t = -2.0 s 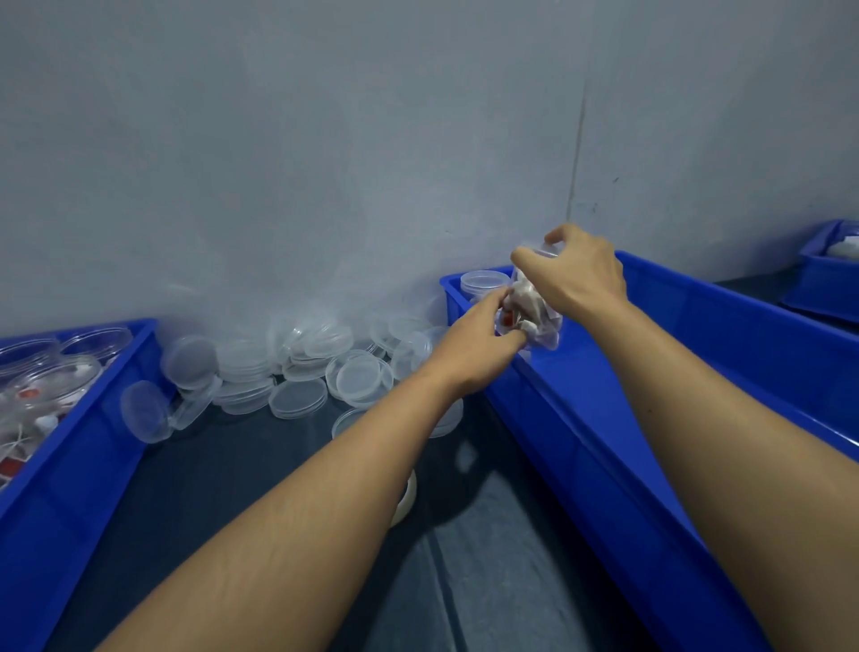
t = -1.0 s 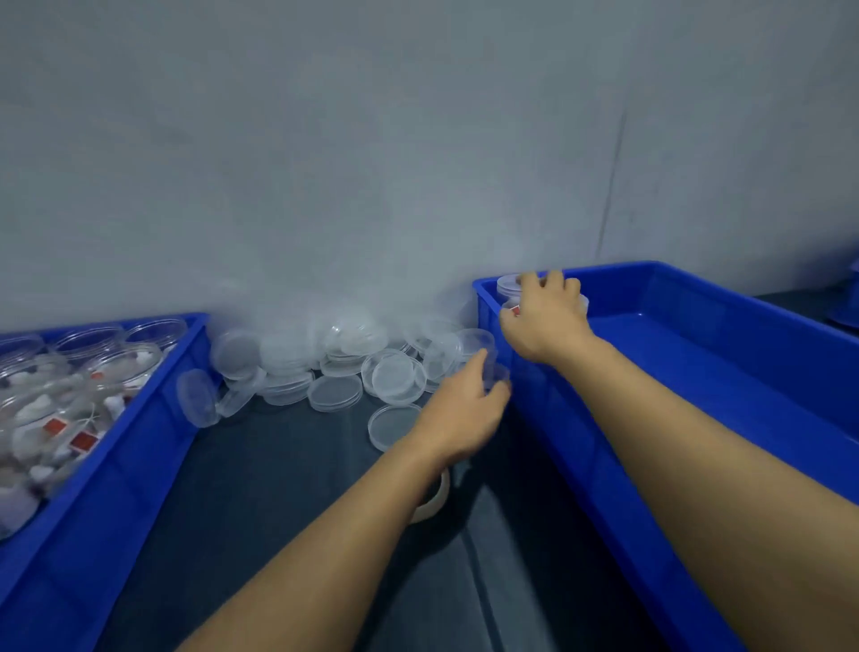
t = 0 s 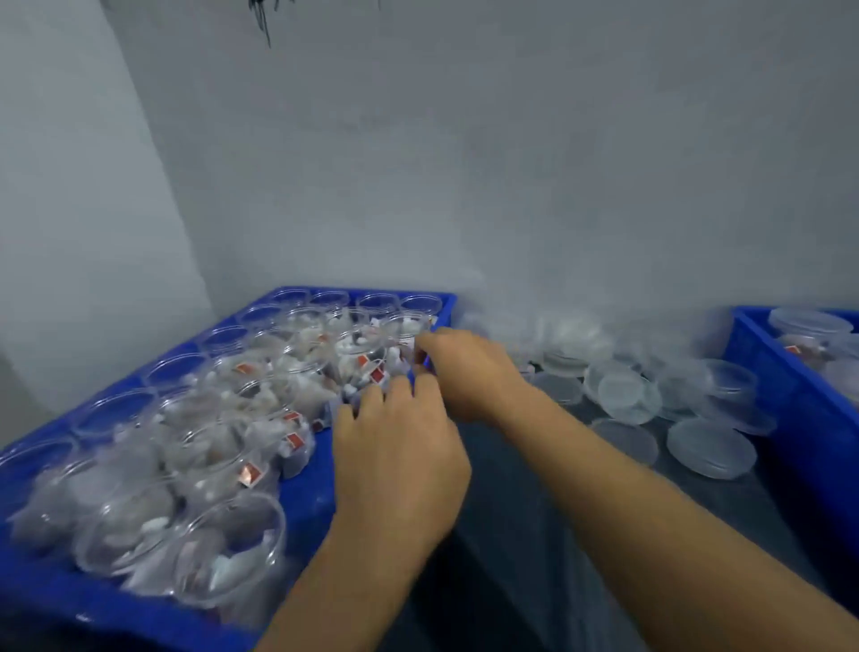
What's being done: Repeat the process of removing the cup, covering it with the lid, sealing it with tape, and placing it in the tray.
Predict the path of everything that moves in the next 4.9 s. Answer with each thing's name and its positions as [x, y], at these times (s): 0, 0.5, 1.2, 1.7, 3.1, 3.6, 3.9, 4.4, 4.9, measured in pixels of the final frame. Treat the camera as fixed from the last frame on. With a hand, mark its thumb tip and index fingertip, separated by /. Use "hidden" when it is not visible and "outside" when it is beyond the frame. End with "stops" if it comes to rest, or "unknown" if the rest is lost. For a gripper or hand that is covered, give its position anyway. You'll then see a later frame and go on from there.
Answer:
clear jar of tea bags: [362, 363] [350, 357] [474, 310] [541, 414] [579, 439] [617, 474] [618, 487] [600, 483] [597, 481]
translucent round plastic lid: hidden hidden hidden hidden [648, 421] [627, 422] [621, 430] [605, 431] [604, 430]
left hand: [425, 412]/[427, 396] [364, 416]/[361, 405] [505, 336]/[435, 268] [564, 434]/[529, 384] [616, 460]/[564, 406] [629, 452]/[589, 433] [604, 438]/[602, 424] [575, 429]/[586, 413] [571, 425]/[588, 417]
right hand: [418, 367]/[423, 365] [370, 382]/[363, 366] [510, 294]/[497, 295] [566, 418]/[542, 407] [683, 394]/[676, 383] [648, 398]/[641, 394] [655, 401]/[623, 386] [632, 419]/[607, 396] [635, 424]/[613, 382]

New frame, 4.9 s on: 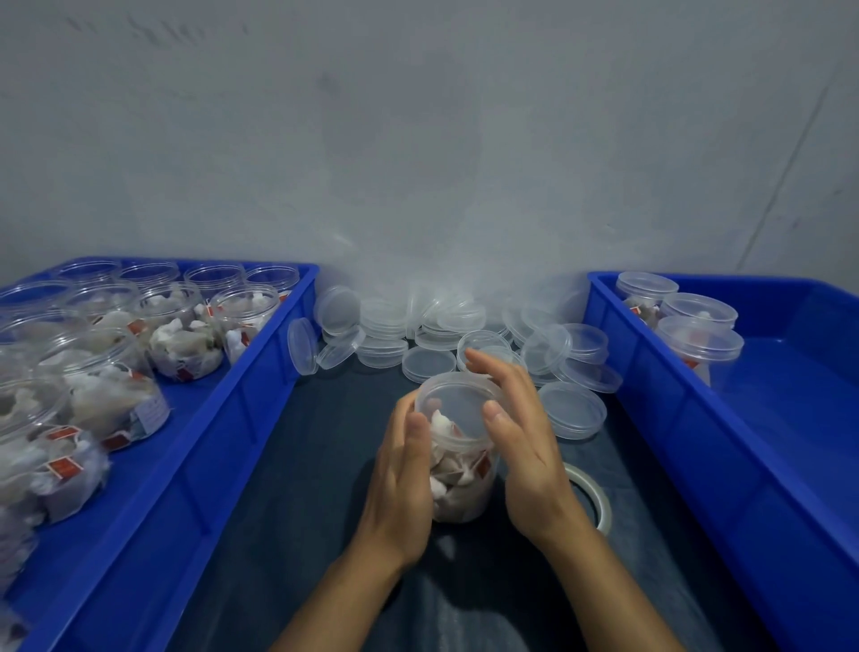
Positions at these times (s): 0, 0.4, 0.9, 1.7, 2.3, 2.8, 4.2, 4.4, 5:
clear jar of tea bags: [459, 462] [451, 456] [436, 435] [433, 440] [437, 439] [440, 436] [408, 413] stops
translucent round plastic lid: [459, 407] [459, 407] [451, 391] [449, 396] [454, 401] [454, 401] [409, 376] stops
roll of clear tape: [569, 504] [569, 504] [569, 504] [569, 504] [569, 504] [569, 504] [531, 483] [515, 428] [474, 382]
left hand: [419, 406]/[447, 393] [478, 451]/[439, 382] [477, 437]/[410, 369] [469, 436]/[414, 369] [483, 446]/[415, 368] [481, 442]/[418, 369] [452, 416]/[364, 373] [457, 425]/[441, 392] [457, 406]/[442, 375]
right hand: [488, 398]/[469, 352] [468, 418]/[459, 379] [460, 412]/[457, 380] [449, 425]/[452, 376] [443, 419]/[466, 368] [463, 416]/[471, 348] [509, 502]/[524, 502] [488, 427]/[507, 453] [470, 426]/[455, 397]

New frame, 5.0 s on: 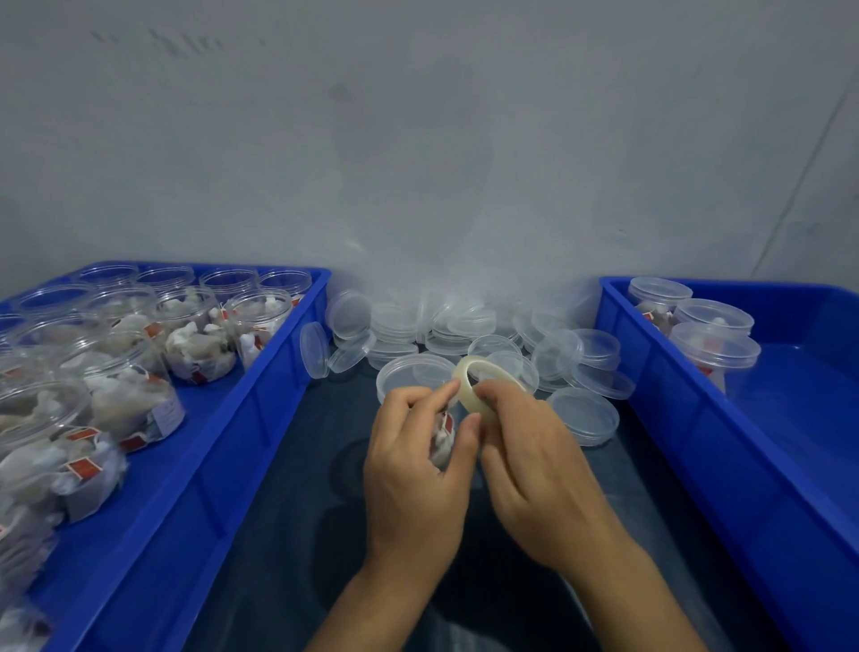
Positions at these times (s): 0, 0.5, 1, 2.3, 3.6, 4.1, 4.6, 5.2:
clear jar of tea bags: [425, 422] [425, 422] [425, 422] [425, 422] [439, 434] [440, 435] [435, 451] [440, 463]
translucent round plastic lid: [417, 375] [417, 375] [417, 375] [417, 375] [442, 387] [445, 387] [436, 393] [439, 391]
roll of clear tape: [490, 389] [492, 392] [498, 388] [493, 441] [512, 436] [512, 439] [492, 443] [499, 410]
left hand: [471, 412]/[455, 381] [458, 415]/[461, 420] [468, 420]/[459, 407] [442, 415]/[447, 417] [466, 423]/[430, 362] [482, 430]/[445, 374] [461, 413]/[428, 384] [455, 407]/[428, 390]
right hand: [483, 432]/[468, 403] [487, 434]/[472, 416] [486, 425]/[474, 409] [473, 435]/[473, 421] [482, 422]/[486, 423] [488, 426]/[493, 425] [499, 417]/[492, 402] [495, 412]/[493, 382]

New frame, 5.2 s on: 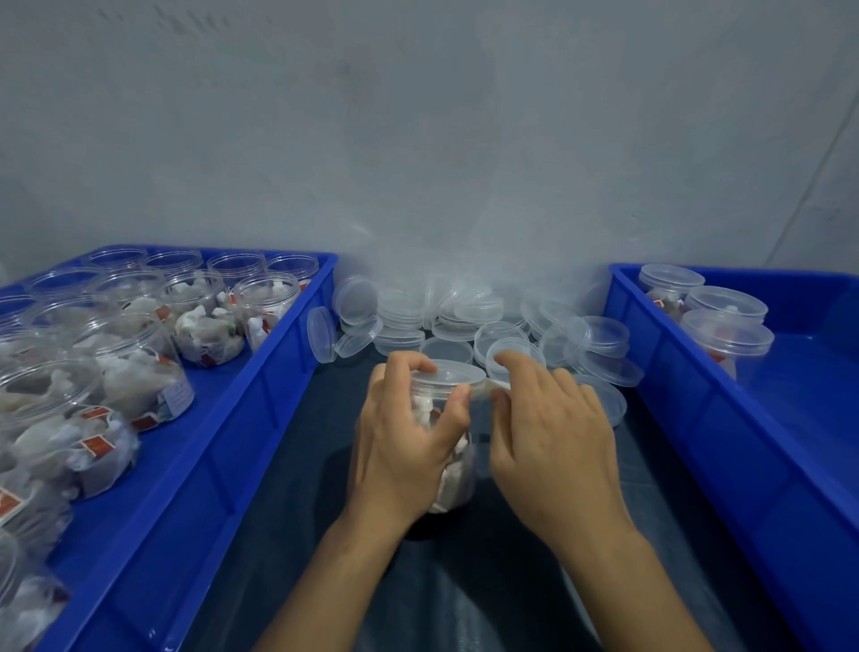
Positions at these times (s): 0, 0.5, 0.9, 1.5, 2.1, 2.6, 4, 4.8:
clear jar of tea bags: [447, 444] [442, 442] [435, 445] [437, 452] [442, 450] [418, 434] [443, 421] [441, 422]
translucent round plastic lid: [446, 374] [446, 375] [434, 378] [441, 385] [450, 384] [428, 377] [452, 380] [449, 376]
roll of clear tape: [506, 393] [512, 406] [499, 403] [512, 404] [499, 406] [488, 408] hidden [514, 408]
left hand: [462, 390]/[435, 374] [455, 384]/[425, 344] [439, 378]/[418, 348] [433, 374]/[433, 364] [427, 366]/[409, 378] [440, 370]/[408, 374] [472, 402]/[414, 348] [479, 420]/[416, 360]
right hand: [502, 396]/[500, 367] [491, 402]/[481, 371] [496, 407]/[467, 361] [495, 397]/[480, 367] [490, 398]/[470, 373] [480, 406]/[458, 352] [492, 403]/[476, 375] [498, 398]/[487, 370]

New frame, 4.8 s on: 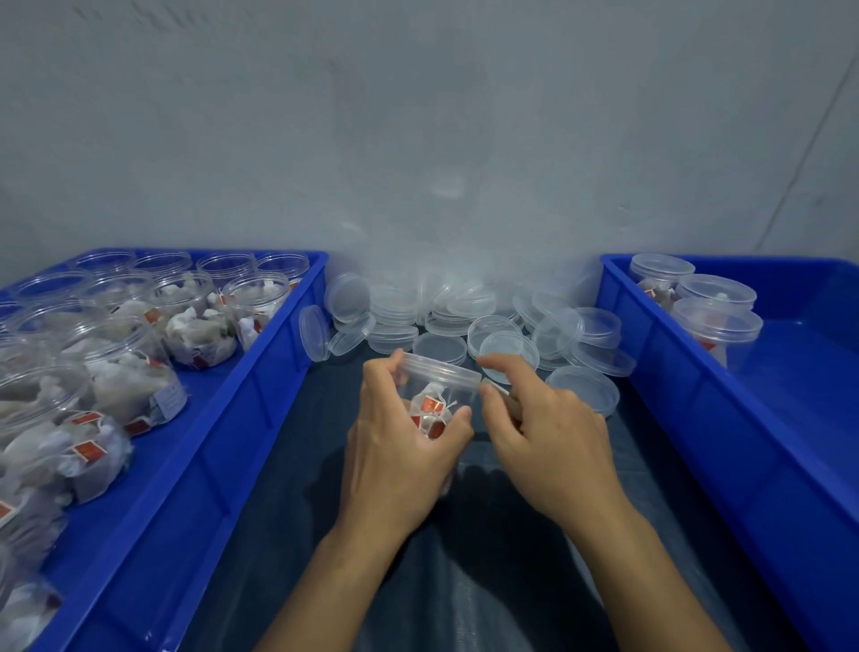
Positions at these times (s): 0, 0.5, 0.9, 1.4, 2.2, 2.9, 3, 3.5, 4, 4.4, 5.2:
clear jar of tea bags: [434, 417] [441, 418] [431, 429] [432, 440] [435, 431] [420, 434] [420, 435] [424, 441] [415, 419] [403, 428] [416, 447]
translucent round plastic lid: [440, 371] [449, 374] [436, 376] [437, 375] [441, 378] [424, 375] [425, 375] [432, 378] [426, 382] [411, 377] [422, 384]
roll of clear tape: [506, 401] [514, 403] [493, 399] [504, 400] [497, 404] [499, 410] [500, 411] [499, 422] [489, 424] [472, 421] [487, 424]
left hand: [471, 414]/[408, 356] [476, 415]/[417, 365] [458, 385]/[407, 379] [444, 380]/[405, 367] [437, 376]/[396, 344] [425, 374]/[409, 363] [423, 373]/[408, 365] [423, 382]/[414, 368] [434, 383]/[397, 356] [435, 380]/[395, 359] [409, 369]/[415, 389]
right hand: [489, 391]/[478, 364] [491, 392]/[482, 375] [496, 401]/[467, 384] [497, 394]/[481, 371] [474, 399]/[470, 385] [474, 394]/[465, 365] [474, 396]/[463, 365] [476, 407]/[468, 370] [454, 409]/[456, 387] [479, 415]/[445, 376] [463, 406]/[450, 372]

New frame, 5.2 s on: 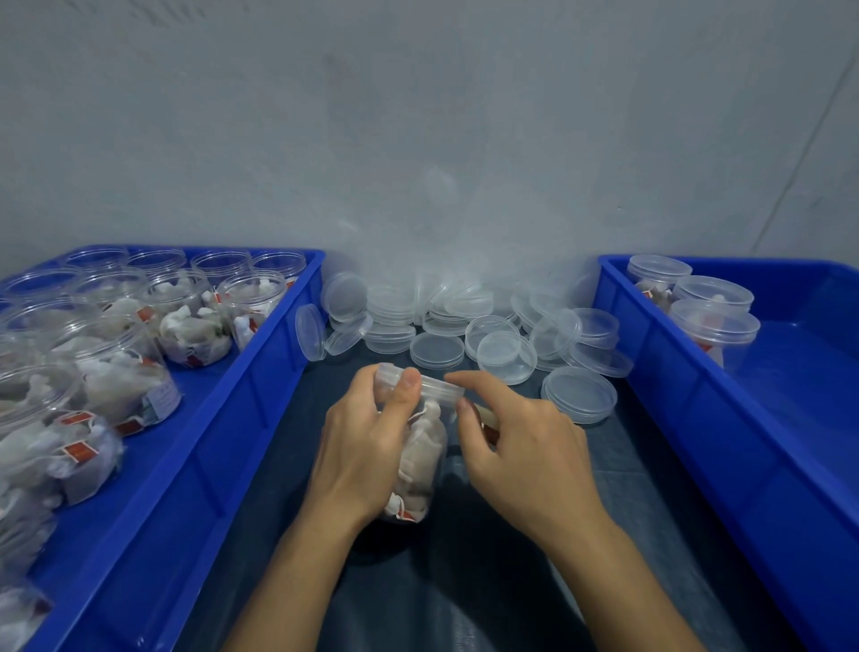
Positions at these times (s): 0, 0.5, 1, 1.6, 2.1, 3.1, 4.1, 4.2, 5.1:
clear jar of tea bags: [413, 448] [418, 432] [412, 435] [417, 443] [412, 434] [415, 446] [398, 431] [396, 432] [411, 450]
translucent round plastic lid: [420, 384] [425, 380] [418, 377] [423, 382] [419, 377] [423, 382] [407, 376] [404, 375] [419, 383]
roll of clear tape: [486, 425] [488, 424] [493, 422] [489, 419] [479, 410] [494, 420] [474, 411] stops
left hand: [407, 369]/[413, 389] [421, 376]/[393, 342] [420, 377]/[386, 334] [399, 372]/[404, 348] [433, 378]/[403, 380] [416, 380]/[401, 378] [425, 380]/[374, 342] [422, 379]/[375, 345] [429, 381]/[407, 373]
right hand: [462, 407]/[448, 373] [460, 406]/[453, 381] [463, 397]/[461, 372] [455, 397]/[460, 376] [468, 405]/[451, 367] [470, 402]/[461, 370] [461, 402]/[453, 378] [457, 403]/[451, 380] [458, 403]/[461, 390]

